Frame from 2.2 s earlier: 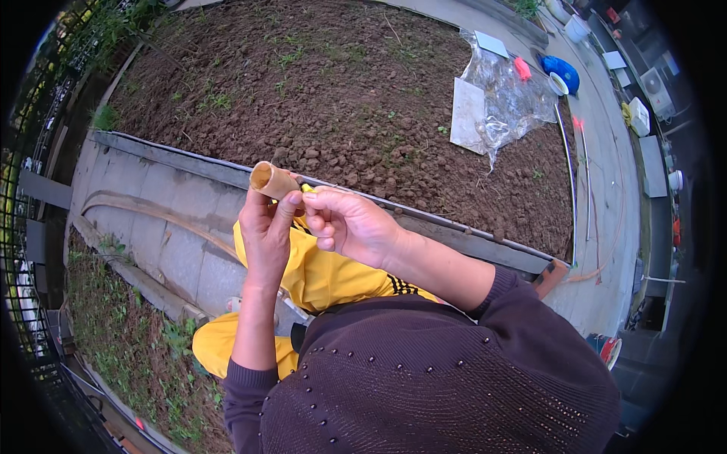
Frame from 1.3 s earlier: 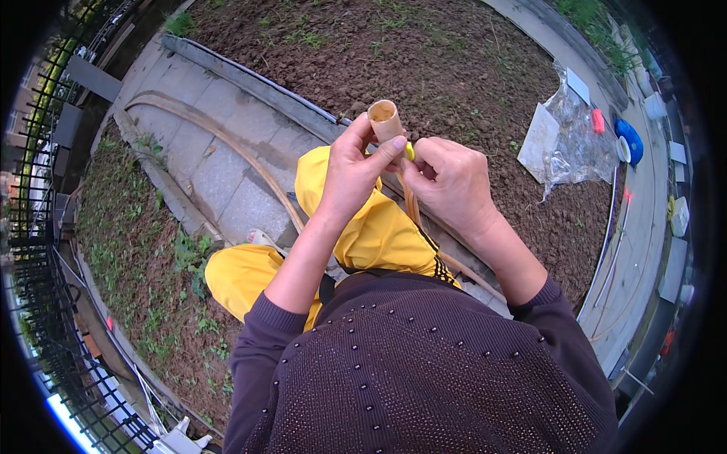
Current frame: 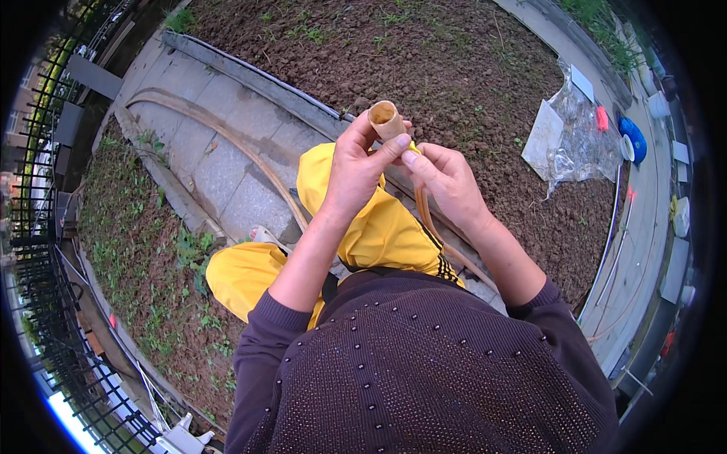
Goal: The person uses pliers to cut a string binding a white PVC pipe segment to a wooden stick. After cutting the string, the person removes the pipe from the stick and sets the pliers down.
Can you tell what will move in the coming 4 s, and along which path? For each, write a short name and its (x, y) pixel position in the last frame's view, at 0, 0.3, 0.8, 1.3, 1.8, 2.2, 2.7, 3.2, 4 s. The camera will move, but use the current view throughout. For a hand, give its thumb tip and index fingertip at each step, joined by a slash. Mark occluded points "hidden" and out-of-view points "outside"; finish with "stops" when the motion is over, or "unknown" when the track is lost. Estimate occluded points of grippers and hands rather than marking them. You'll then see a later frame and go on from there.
short tan tube sleeve with yellow clamp: (390, 127) (382, 124) (384, 130) (375, 124) (365, 119) (357, 115) (315, 89) (248, 85) (313, 77)
orange-tan hose with translucent end: (421, 202) (417, 207) (429, 225) (419, 201) (432, 211) (440, 219) (452, 209) (456, 169) (455, 191)
left hand: (407, 137)/(399, 115) (399, 135)/(392, 114) (399, 139)/(393, 117) (388, 137)/(384, 115) (389, 136)/(378, 117) (371, 118)/(361, 115) (322, 81)/(318, 84) (237, 82)/(239, 85) (309, 68)/(318, 73)
right hand: (404, 158)/(411, 176) (400, 163)/(423, 165) (397, 167)/(418, 168) (397, 164)/(395, 142) (394, 160)/(395, 141) (398, 164)/(403, 156) (415, 156)/(421, 152) (424, 106)/(429, 106) (408, 124)/(408, 111)

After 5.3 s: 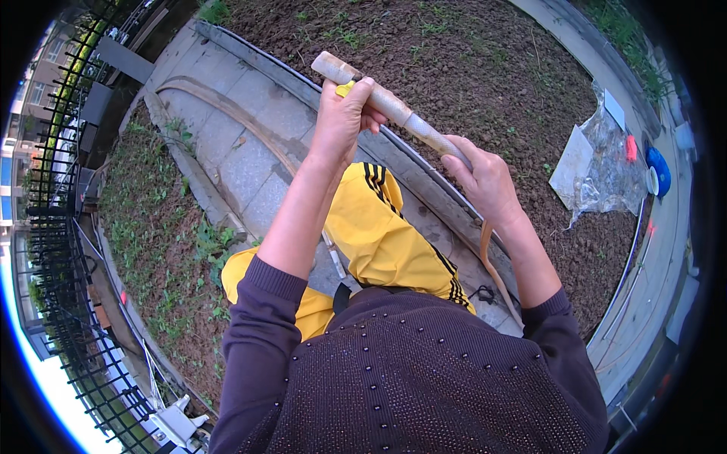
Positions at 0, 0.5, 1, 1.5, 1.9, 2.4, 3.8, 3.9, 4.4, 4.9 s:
short tan tube sleeve with yellow clamp: (362, 89) (401, 119) (409, 123) (432, 135) (427, 142) (428, 140) (440, 121) (436, 120) (443, 122) (455, 122)
orange-tan hose with translucent end: (486, 234) (477, 229) (470, 228) (466, 247) (473, 241) (473, 239) (419, 92) (418, 93) (423, 94) (435, 90)
tan hose with white PVC pipe end: (276, 150) (276, 150) (276, 150) (276, 150) (276, 150) (276, 150) (322, 195) stops
left hand: (367, 78)/(365, 85) (412, 112)/(407, 111) (389, 87)/(411, 98) (435, 110)/(436, 116) (430, 119)/(432, 124) (433, 117)/(433, 123) (344, 244)/(337, 247) stops
right hand: (447, 159)/(449, 138) (432, 157)/(439, 126) (440, 178)/(447, 154) (446, 189)/(447, 180) (444, 188)/(449, 158) (461, 190)/(458, 176) (446, 137)/(447, 143) (443, 139)/(444, 144) (449, 141)/(450, 145) (460, 141)/(466, 151)

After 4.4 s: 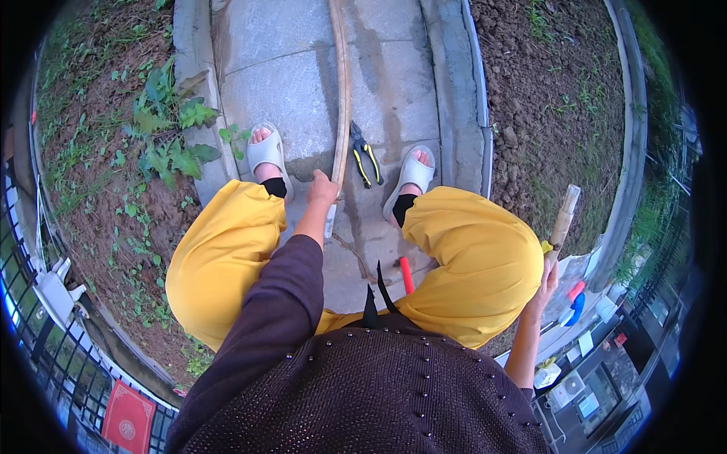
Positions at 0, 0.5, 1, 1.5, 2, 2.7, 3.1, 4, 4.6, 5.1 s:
short tan tube sleeve with yellow clamp: (558, 236) (562, 246) (550, 239) (556, 272) (559, 344) (533, 322) (527, 317) (521, 303) (523, 310) (531, 310)
orange-tan hose with translucent end: (571, 196) (579, 206) (564, 197) (513, 321) (517, 392) (500, 369) (496, 360) (491, 343) (496, 347) (499, 348)
tan hose with white PVC pipe end: (344, 102) (341, 105) (342, 102) (406, 100) (551, 105) (493, 131) (497, 139) (502, 138) (508, 143) (514, 149)
left hand: (335, 182)/(323, 179) (339, 189)/(325, 185) (339, 191)/(328, 187) (398, 167)/(396, 179) (553, 122)/(540, 129) (503, 142)/(499, 153) (508, 146)/(507, 159) (517, 152)/(510, 158) (522, 156)/(515, 163) (530, 168)/(520, 174)
right hand: (549, 259)/(542, 254) (551, 265)/(544, 271) (542, 256)/(538, 257) (547, 293)/(559, 275) (546, 361)/(569, 343) (521, 340)/(547, 318) (525, 329)/(546, 296) (533, 292)/(542, 265) (532, 297)/(538, 271) (535, 296)/(551, 275)

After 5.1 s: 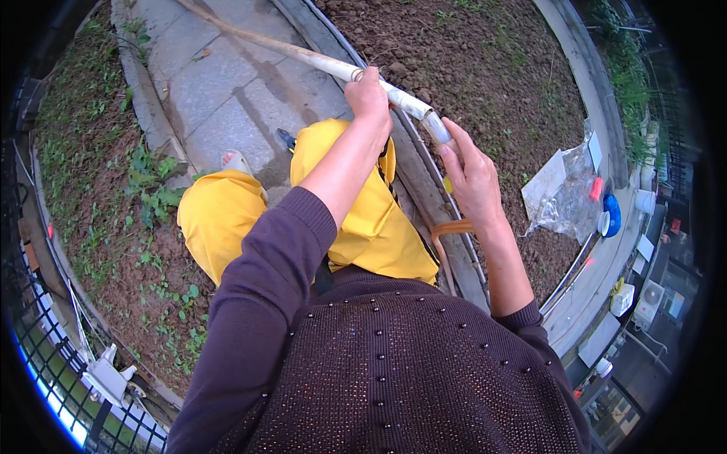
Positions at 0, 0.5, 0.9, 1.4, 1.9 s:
orange-tan hose with translucent end: (453, 228) (458, 231) (462, 230) (463, 230) (474, 228)
right hand: (444, 150)/(448, 123) (442, 146)/(445, 128) (442, 146)/(445, 132) (438, 153)/(444, 136) (455, 138)/(436, 134)

